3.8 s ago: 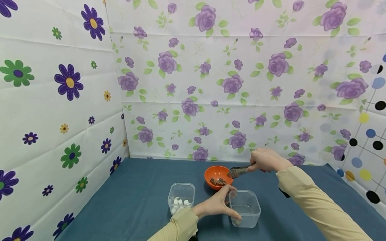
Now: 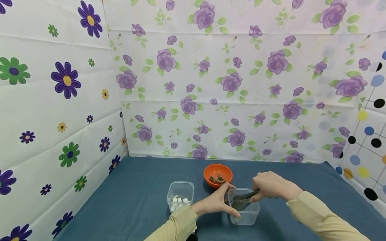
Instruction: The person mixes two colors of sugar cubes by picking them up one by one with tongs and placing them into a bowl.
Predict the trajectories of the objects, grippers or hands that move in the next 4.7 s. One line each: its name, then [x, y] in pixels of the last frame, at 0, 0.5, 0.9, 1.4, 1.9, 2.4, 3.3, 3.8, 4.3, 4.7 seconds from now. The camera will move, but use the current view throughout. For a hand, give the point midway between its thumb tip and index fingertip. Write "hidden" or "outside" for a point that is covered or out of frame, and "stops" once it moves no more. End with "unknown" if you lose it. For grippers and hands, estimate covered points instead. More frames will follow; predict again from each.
metal tongs: [249, 197] [248, 199] [249, 200] [255, 195] [262, 182] [257, 172] [242, 167] [241, 167] [241, 167] [248, 168]
brown sugar cube: hidden hidden hidden [240, 203] [244, 188] [241, 176] [227, 173] [226, 173] hidden hidden
right hand: [253, 198] [251, 200] [252, 200] [258, 197] [262, 185] [261, 174] [244, 169] [243, 170] [244, 170] [252, 170]

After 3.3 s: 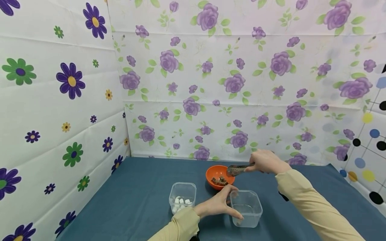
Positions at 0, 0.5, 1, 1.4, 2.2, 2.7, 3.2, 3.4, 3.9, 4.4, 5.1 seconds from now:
metal tongs: [244, 169] [243, 169] [244, 168] [251, 170] [261, 181] [260, 186] [257, 198] [254, 201] [252, 204] [255, 203] [258, 200]
right hand: [247, 171] [246, 171] [246, 171] [254, 172] [266, 183] [263, 189] [259, 199] [258, 203] [256, 204] [258, 204] [262, 201]

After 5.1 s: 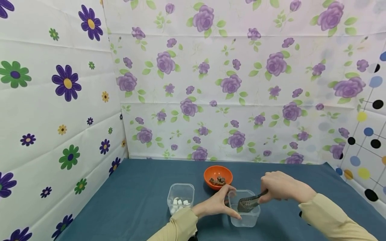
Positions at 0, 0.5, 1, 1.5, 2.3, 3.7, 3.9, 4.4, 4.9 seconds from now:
metal tongs: [255, 199] [262, 184] [256, 172] [247, 166] [242, 167] [253, 174] stops
brown sugar cube: [241, 208] [245, 191] [240, 178] [232, 172] hidden hidden hidden hidden hidden
left hand: [234, 198] [234, 198] [234, 198] [234, 198] [234, 198] [234, 196] [232, 197] [225, 190] [207, 178]
right hand: [260, 200] [266, 186] [260, 174] [248, 169] [244, 170] [253, 178] [253, 180] stops

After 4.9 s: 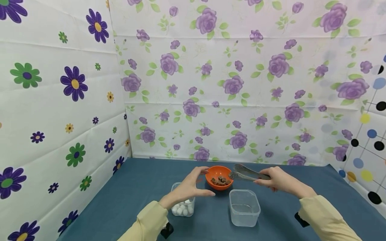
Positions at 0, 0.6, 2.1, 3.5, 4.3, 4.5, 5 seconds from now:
metal tongs: [253, 175] [239, 177] [210, 183] [192, 189] [191, 190] [191, 189] [194, 186]
left hand: [209, 177] [186, 177] [178, 189] stops
right hand: [254, 182] [242, 180] [213, 188] [195, 189] [195, 188] stops

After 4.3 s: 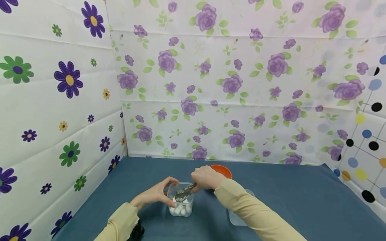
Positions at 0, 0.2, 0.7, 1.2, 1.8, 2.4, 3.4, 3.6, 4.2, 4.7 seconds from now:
metal tongs: [189, 190] [190, 189] [193, 185] [198, 181] [221, 169] [231, 169] [225, 170] [218, 171] [198, 181] [191, 188]
white sugar cube: hidden hidden [180, 193] [184, 187] [207, 171] [219, 170] [216, 184] [216, 184] [216, 184] hidden
right hand: [194, 188] [194, 188] [197, 187] [203, 182] [225, 172] [235, 171] [230, 172] [223, 173] [202, 181] [195, 185]

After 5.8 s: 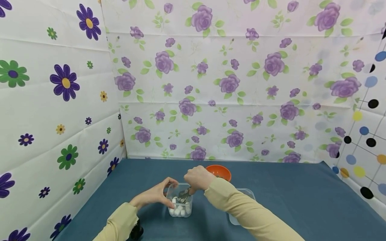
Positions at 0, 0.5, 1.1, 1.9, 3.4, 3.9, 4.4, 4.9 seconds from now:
metal tongs: [188, 193] [188, 193] [187, 192] [189, 190] [216, 165] [228, 166] [229, 169] [228, 169]
white sugar cube: hidden hidden hidden [182, 199] [202, 172] [215, 173] [216, 179] [216, 179]
right hand: [190, 188] [190, 188] [189, 189] [193, 188] [221, 168] [233, 170] stops

